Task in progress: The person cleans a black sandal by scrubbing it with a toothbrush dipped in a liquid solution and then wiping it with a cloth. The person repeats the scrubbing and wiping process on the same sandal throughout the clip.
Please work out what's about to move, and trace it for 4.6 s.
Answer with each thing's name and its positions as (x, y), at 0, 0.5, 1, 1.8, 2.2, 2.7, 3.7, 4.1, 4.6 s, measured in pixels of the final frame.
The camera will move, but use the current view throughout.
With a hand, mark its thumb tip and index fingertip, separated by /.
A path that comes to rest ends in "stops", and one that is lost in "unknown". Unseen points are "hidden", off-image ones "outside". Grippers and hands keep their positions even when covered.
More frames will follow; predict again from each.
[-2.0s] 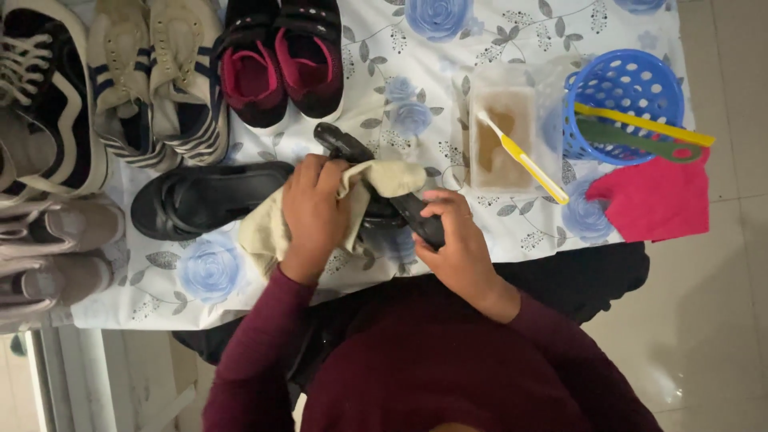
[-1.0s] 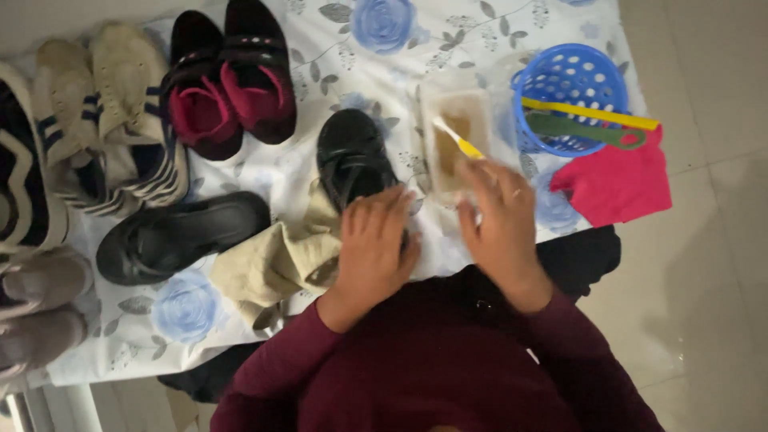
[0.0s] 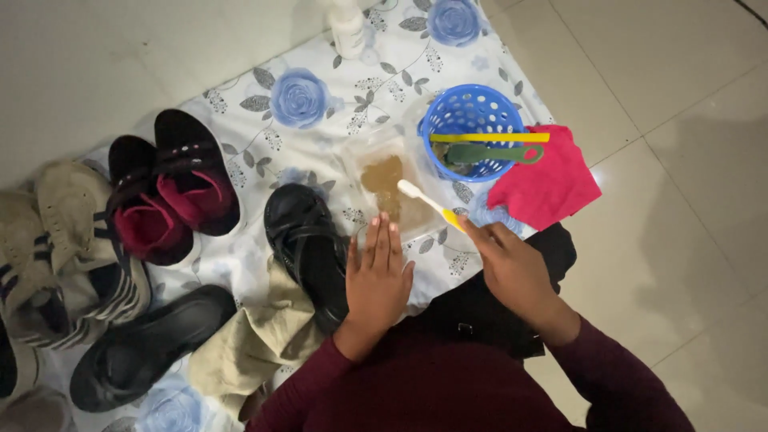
black strappy sandal: (308, 252) (308, 252) (308, 252) (308, 252) (308, 252) (308, 252) (308, 252) (317, 229) (317, 230)
yellow and white toothbrush: (450, 217) (455, 229) (453, 231) (496, 157) (502, 145) (496, 145) (510, 142) stops
all-yellow cleaning brush: (490, 137) (490, 137) (490, 137) (490, 137) (490, 137) (497, 125) (432, 205) (451, 208) (449, 217)
left hand: (412, 261)/(395, 224) (409, 255)/(395, 223) (413, 256)/(394, 222) (496, 207)/(476, 160) (490, 200)/(476, 161) (484, 205)/(472, 162) (420, 257)/(378, 215) (373, 259)/(354, 213) (323, 234)/(322, 208)
right hand: (486, 250)/(462, 223) (486, 253)/(465, 234) (484, 254)/(466, 238) (511, 159)/(508, 161) (520, 131)/(514, 131) (514, 135)/(499, 139) (461, 225)/(433, 199) (473, 227)/(452, 207) (467, 234)/(447, 212)

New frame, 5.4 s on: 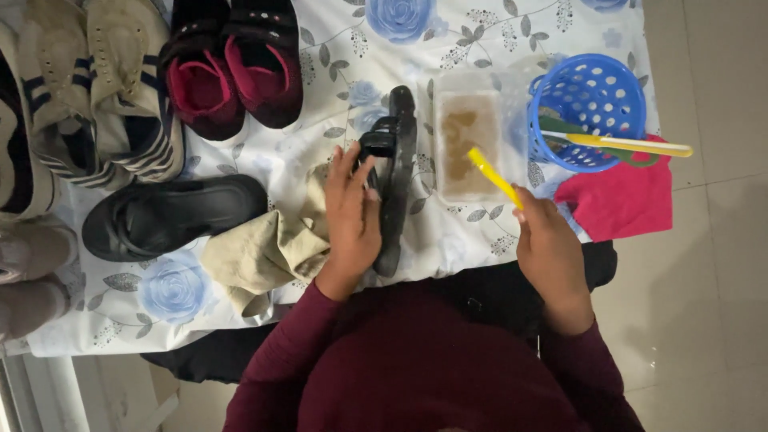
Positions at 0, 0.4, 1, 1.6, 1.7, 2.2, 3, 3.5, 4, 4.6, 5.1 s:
black strappy sandal: (391, 178) (393, 160) (397, 157) (396, 163) (399, 163) (405, 159) stops
all-yellow cleaning brush: (516, 199) (509, 197) (479, 169) (475, 165) (485, 141) (485, 124) (499, 120) (485, 87) (470, 97) (489, 83) (481, 85)
left hand: (369, 187)/(370, 154) (405, 219)/(394, 178) (444, 244)/(414, 178) (429, 228)/(433, 192) (433, 228)/(434, 187) stops
right hand: (525, 217)/(517, 186) (517, 213)/(510, 181) (491, 181)/(476, 172) (502, 173)/(476, 166) (510, 147)/(482, 143) (504, 131)/(485, 119) (513, 131)/(501, 118) (489, 89)/(481, 91) (497, 88)/(463, 90) (506, 86)/(484, 79) (490, 86)/(478, 95)

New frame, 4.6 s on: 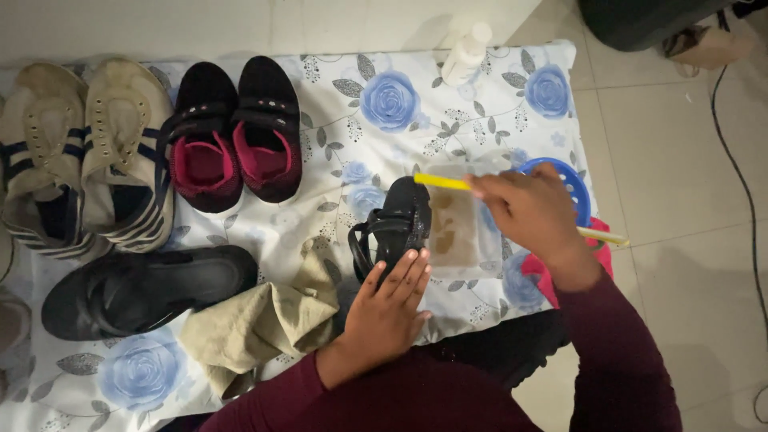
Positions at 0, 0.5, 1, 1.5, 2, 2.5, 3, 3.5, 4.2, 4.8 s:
all-yellow cleaning brush: (475, 187) (471, 190) (470, 209) (465, 202) (476, 227) (469, 238) (461, 226) (464, 217) (467, 247) (464, 257)
right hand: (489, 191)/(471, 183) (478, 192)/(468, 198) (468, 210)/(454, 196) (487, 200)/(435, 196) (477, 223)/(444, 216) (468, 233)/(436, 229) (461, 223)/(426, 212) (470, 218)/(436, 207) (473, 248)/(438, 237) (467, 254)/(433, 249)

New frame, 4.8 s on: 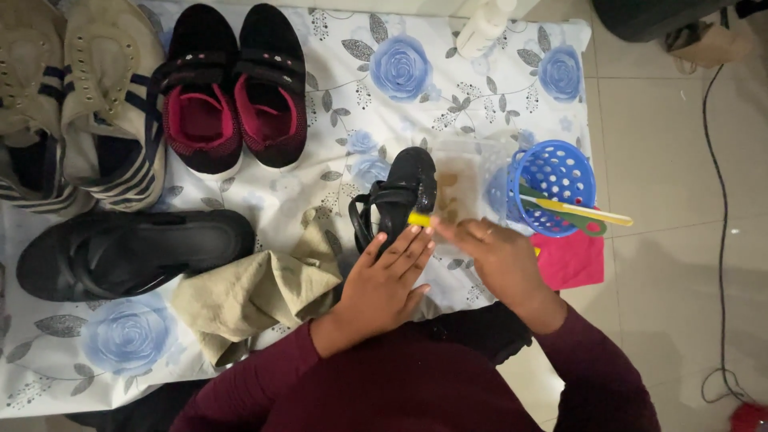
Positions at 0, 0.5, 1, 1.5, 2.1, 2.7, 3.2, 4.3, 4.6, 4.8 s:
all-yellow cleaning brush: (473, 234) (475, 176) (477, 185) (480, 206) (483, 200) (468, 207) (480, 205) (498, 233) (503, 245) (503, 254)
left hand: (430, 285)/(435, 243) (430, 288)/(435, 244) (430, 286)/(435, 243) (428, 286)/(433, 241) (425, 285)/(431, 240) (425, 286)/(433, 243) (433, 288)/(440, 246) (443, 289)/(450, 247) stops
right hand: (476, 231)/(441, 225) (486, 171)/(439, 156) (495, 181)/(444, 167) (489, 207)/(445, 188) (499, 205)/(452, 182) (471, 202)/(427, 187) (488, 196)/(441, 188) (489, 244)/(472, 212) (500, 257)/(478, 229) (508, 265)/(482, 235)

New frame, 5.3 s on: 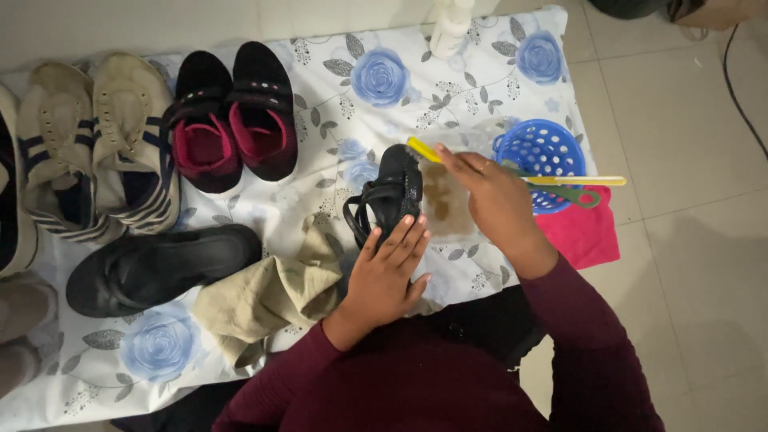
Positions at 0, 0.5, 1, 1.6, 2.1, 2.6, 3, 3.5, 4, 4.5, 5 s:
black strappy sandal: (390, 205) (387, 203) (384, 203) (383, 204) (382, 206) (387, 207) (384, 205) (371, 208) (380, 204) (385, 204) (387, 203)
all-yellow cleaning brush: (463, 173) (466, 167) (463, 191) (457, 185) (457, 199) (463, 204) (465, 213) (438, 201) (461, 177) (464, 182) (465, 192)
left hand: (429, 274)/(429, 231) (425, 273)/(426, 231) (423, 273)/(422, 229) (421, 272)/(421, 228) (420, 274)/(421, 230) (427, 273)/(428, 232) (422, 274)/(422, 231) (410, 273)/(410, 229) (418, 276)/(420, 231) (424, 272)/(422, 236) (424, 273)/(425, 235)
right hand: (477, 183)/(436, 149) (478, 177)/(439, 149) (478, 202)/(439, 181) (469, 194)/(429, 178) (465, 195)/(426, 182) (465, 205)/(434, 195) (465, 212)/(433, 209) (437, 194)/(402, 187) (458, 180)/(439, 174) (452, 184)/(426, 176) (458, 189)/(422, 185)

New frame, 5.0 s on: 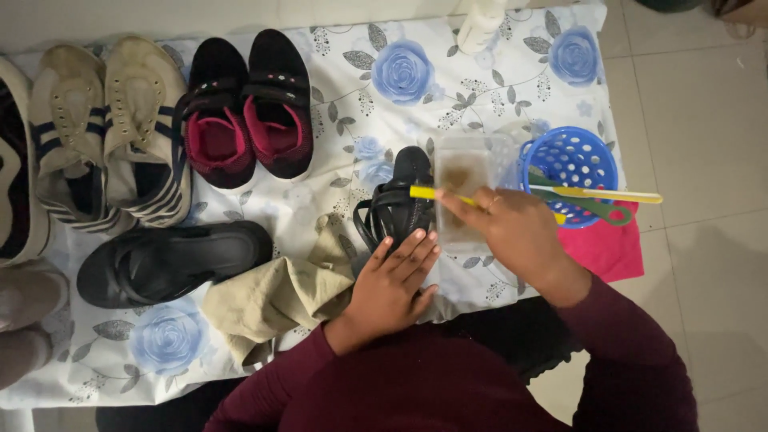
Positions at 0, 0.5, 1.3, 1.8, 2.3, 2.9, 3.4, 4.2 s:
all-yellow cleaning brush: (486, 205) (479, 224) (471, 230) (494, 229) (487, 234) (481, 238) (504, 235) (505, 240)
left hand: (437, 286)/(440, 247) (437, 284)/(436, 252) (438, 286)/(435, 261) (440, 287)/(436, 261) (440, 287)/(437, 262) (442, 286)/(438, 263) (450, 287)/(447, 264) (443, 293)/(436, 274)
right hand: (478, 202)/(441, 195) (475, 224)/(444, 221) (463, 230)/(437, 225) (494, 225)/(460, 221) (480, 231)/(451, 228) (471, 239)/(443, 234) (503, 243)/(482, 208) (510, 249)/(482, 214)

